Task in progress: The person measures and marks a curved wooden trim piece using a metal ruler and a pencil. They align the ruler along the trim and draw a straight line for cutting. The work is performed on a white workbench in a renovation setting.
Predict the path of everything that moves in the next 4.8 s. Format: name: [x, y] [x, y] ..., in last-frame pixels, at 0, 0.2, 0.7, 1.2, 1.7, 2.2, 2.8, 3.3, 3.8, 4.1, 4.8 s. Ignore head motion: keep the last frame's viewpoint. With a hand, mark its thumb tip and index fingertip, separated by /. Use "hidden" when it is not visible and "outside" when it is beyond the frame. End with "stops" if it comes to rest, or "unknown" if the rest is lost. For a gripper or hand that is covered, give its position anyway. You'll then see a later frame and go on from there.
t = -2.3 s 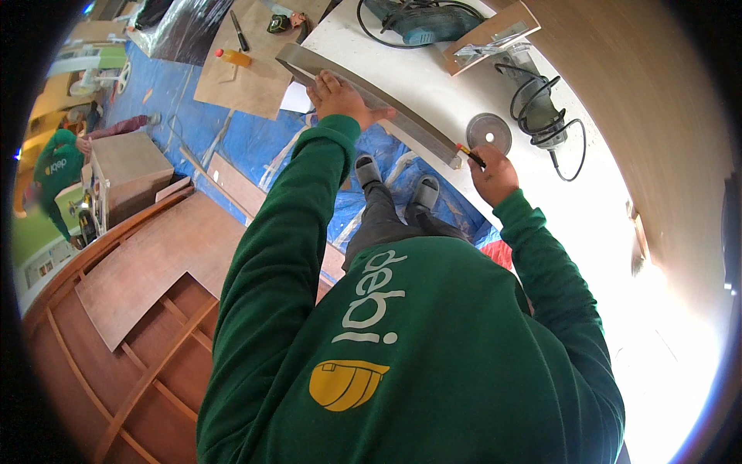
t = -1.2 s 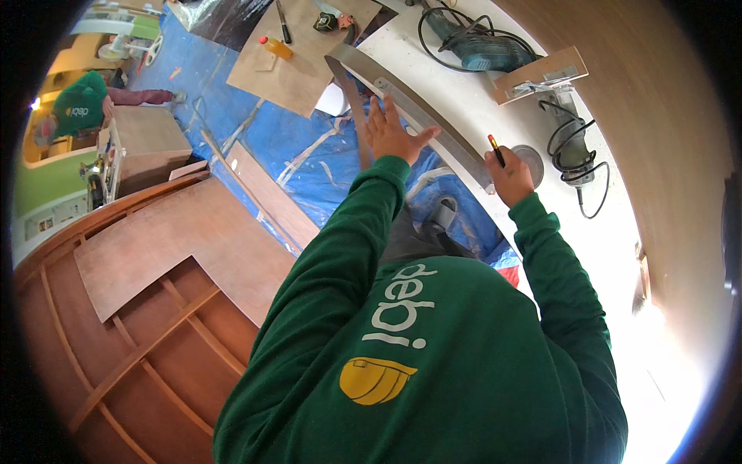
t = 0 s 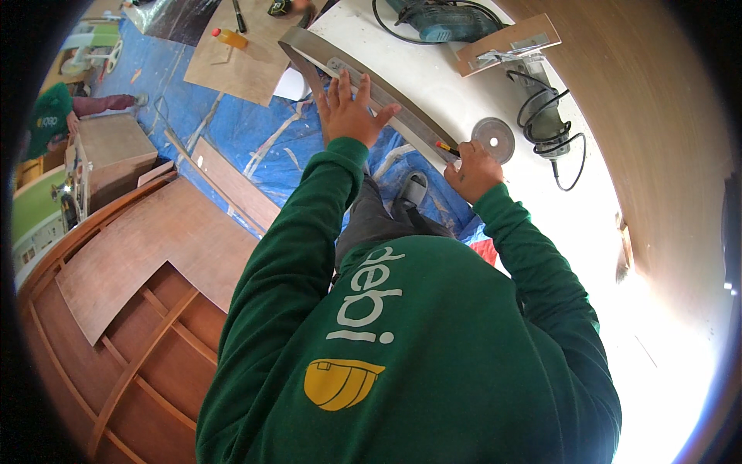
black pencil with yellow and red end: [450, 150] [448, 150] [450, 151] [451, 151] [520, 154] [500, 172] [499, 173] [483, 159] [426, 109] [391, 80] [371, 63]
metal ruler: [394, 115] [393, 114] [393, 114] [397, 113] [399, 115] [397, 115] [398, 114] [398, 114] [385, 105] [375, 99] [369, 95]
long gray-brown wooden trim strip: [376, 88] [374, 87] [373, 86] [374, 86] [377, 86] [378, 90] [379, 89] [378, 88] [370, 82] [361, 75] [357, 71]
right hand: [451, 166]/[461, 153] [450, 167]/[462, 154] [451, 167]/[463, 155] [453, 166]/[463, 154] [524, 137]/[514, 137] [496, 171]/[495, 168] [493, 170]/[491, 168] [477, 159]/[476, 155] [417, 112]/[419, 106] [383, 83]/[384, 76] [363, 67]/[364, 62]

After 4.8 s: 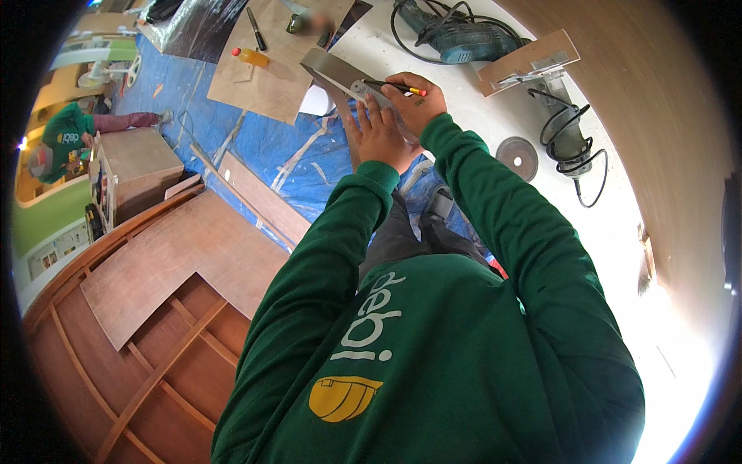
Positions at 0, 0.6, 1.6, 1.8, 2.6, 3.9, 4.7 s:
black pencil with yellow and red end: [394, 86] [473, 147] [521, 195] [518, 195] [480, 156] [413, 97] [529, 187]
metal ruler: [394, 116] [416, 131] [421, 136] [420, 136] [416, 132] [402, 122] [420, 132]
long gray-brown wooden trim strip: [380, 93] [397, 106] [402, 112] [402, 112] [398, 107] [388, 96] [401, 109]
right hand: [386, 90]/[387, 84] [466, 151]/[467, 142] [518, 199]/[518, 190] [514, 198]/[514, 190] [470, 159]/[471, 150] [404, 99]/[405, 93] [513, 187]/[509, 193]

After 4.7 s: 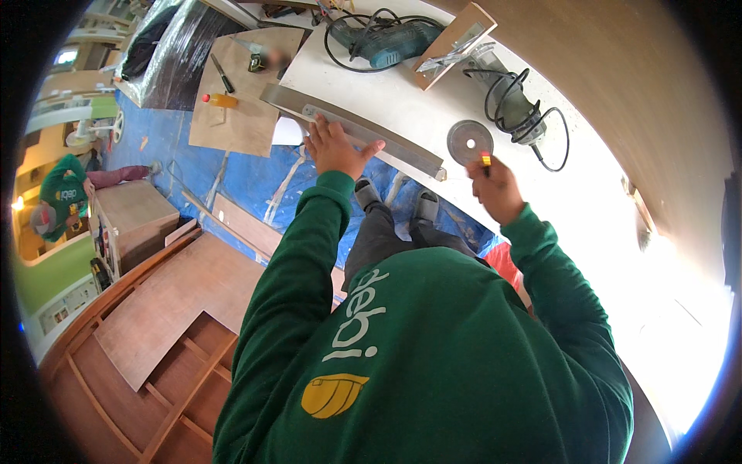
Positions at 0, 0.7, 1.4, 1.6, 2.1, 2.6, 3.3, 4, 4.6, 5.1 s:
black pencil with yellow and red end: [487, 165] [462, 169] [465, 178] [470, 195] [500, 267] [487, 237] [481, 207] [486, 208] stops
metal ruler: [376, 139] [387, 142] [391, 151] [388, 151] [419, 212] [418, 168] [412, 167] stops
long gray-brown wooden trim strip: [354, 122] [356, 118] [348, 120] [342, 121] [374, 134] [386, 138] [399, 149] [400, 147] [405, 149] [407, 151]
left hand: [381, 145]/[335, 124] [324, 133]/[308, 125] [270, 99]/[264, 101] [271, 100]/[264, 103] [304, 107]/[298, 111] [351, 129]/[348, 134] [330, 136]/[323, 132] [324, 127]/[340, 104] [339, 135]/[357, 110] [346, 135]/[357, 122]
right hand: [470, 169]/[469, 176] [447, 176]/[461, 171] [452, 189]/[464, 183] [453, 204]/[461, 198] [477, 269]/[478, 267] [470, 225]/[472, 225] [467, 207]/[478, 205] [471, 207]/[481, 204] [477, 211]/[485, 203] [473, 213]/[485, 205]

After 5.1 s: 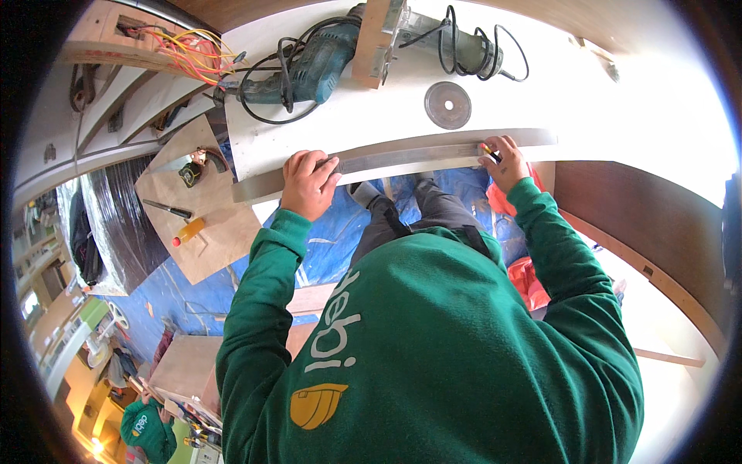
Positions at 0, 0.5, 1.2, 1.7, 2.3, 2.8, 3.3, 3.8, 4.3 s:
black pencil with yellow and red end: [490, 152] [481, 150] [473, 149] [468, 146] [474, 142] stops
metal ruler: [406, 157] [399, 156] [393, 157] [392, 156] [391, 155] [390, 156] [388, 156] [379, 158] [376, 157]
long gray-brown wooden trim strip: [397, 150] [396, 148] [393, 148] [390, 148] [389, 148] [387, 148] [383, 149] [376, 150] [374, 150]
left hand: [336, 178]/[336, 160] [325, 178]/[326, 162] [326, 178]/[326, 162] [327, 179]/[326, 162] [326, 178]/[324, 164] [325, 178]/[324, 164] [318, 178]/[323, 165] [288, 181]/[291, 167] [300, 185]/[296, 169]
right hand: [483, 158]/[487, 144] [475, 154]/[476, 144] [469, 154]/[470, 142] [461, 148]/[465, 139] [463, 147]/[471, 150] stops

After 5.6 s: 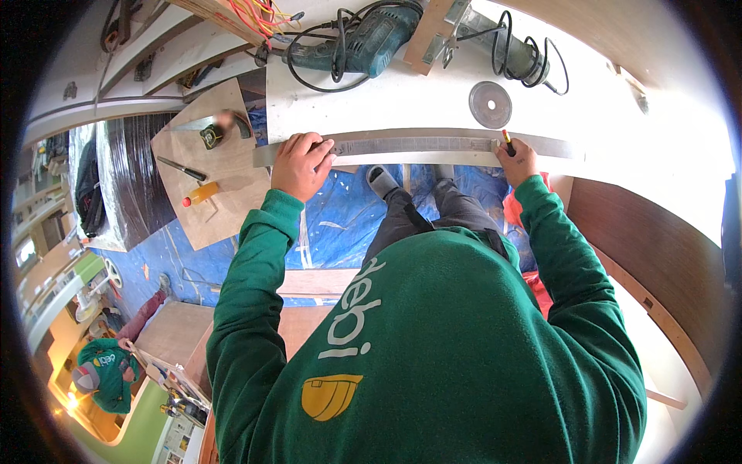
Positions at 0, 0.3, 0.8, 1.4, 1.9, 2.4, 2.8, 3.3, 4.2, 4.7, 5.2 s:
black pencil with yellow and red end: [508, 144] [508, 141] [508, 140] [508, 140] [506, 139] [501, 139] [495, 140] [543, 137] [521, 132] [520, 132] [485, 130]
long gray-brown wooden trim strip: [416, 137] [415, 133] [415, 134] [414, 133] [417, 133] [423, 136] [430, 136] stops
right hand: [496, 148]/[504, 152] [497, 145]/[503, 149] [497, 145]/[504, 148] [497, 144]/[504, 148] [497, 144]/[503, 147] [495, 144]/[499, 146] [490, 145]/[495, 146] [540, 116]/[529, 128] [527, 136]/[521, 130] [526, 135]/[520, 130] [492, 135]/[486, 129]

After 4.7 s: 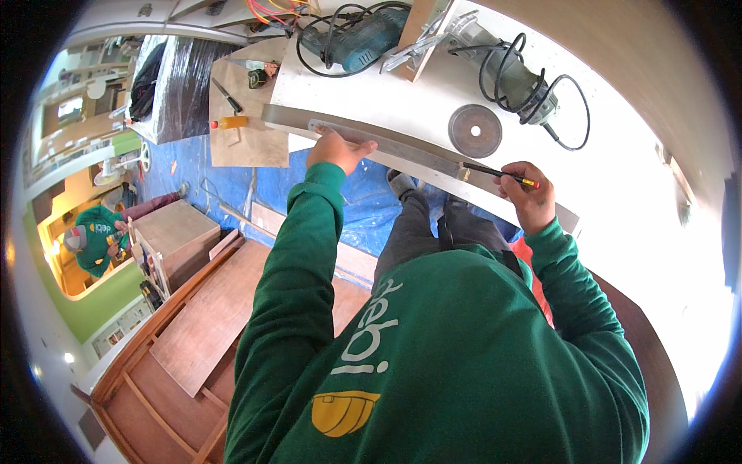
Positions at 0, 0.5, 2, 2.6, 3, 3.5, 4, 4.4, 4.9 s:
black pencil with yellow and red end: [501, 174] [458, 156] [346, 115] [407, 129] [496, 166] [507, 169] [504, 169] [429, 143] [351, 115]
metal ruler: [392, 146] [389, 145] [355, 134] [378, 141] [395, 146] [393, 145] [393, 144] [389, 143] [361, 134]
long gray-brown wooden trim strip: [424, 150] [418, 148] [361, 125] [395, 137] [415, 144] [421, 146] [419, 145] [410, 142] [347, 122]
right hand: [506, 179]/[502, 172] [461, 164]/[461, 156] [348, 120]/[347, 112] [411, 135]/[410, 128] [501, 173]/[498, 165] [511, 174]/[511, 168] [507, 175]/[507, 169] [432, 150]/[431, 141] [354, 119]/[353, 113]

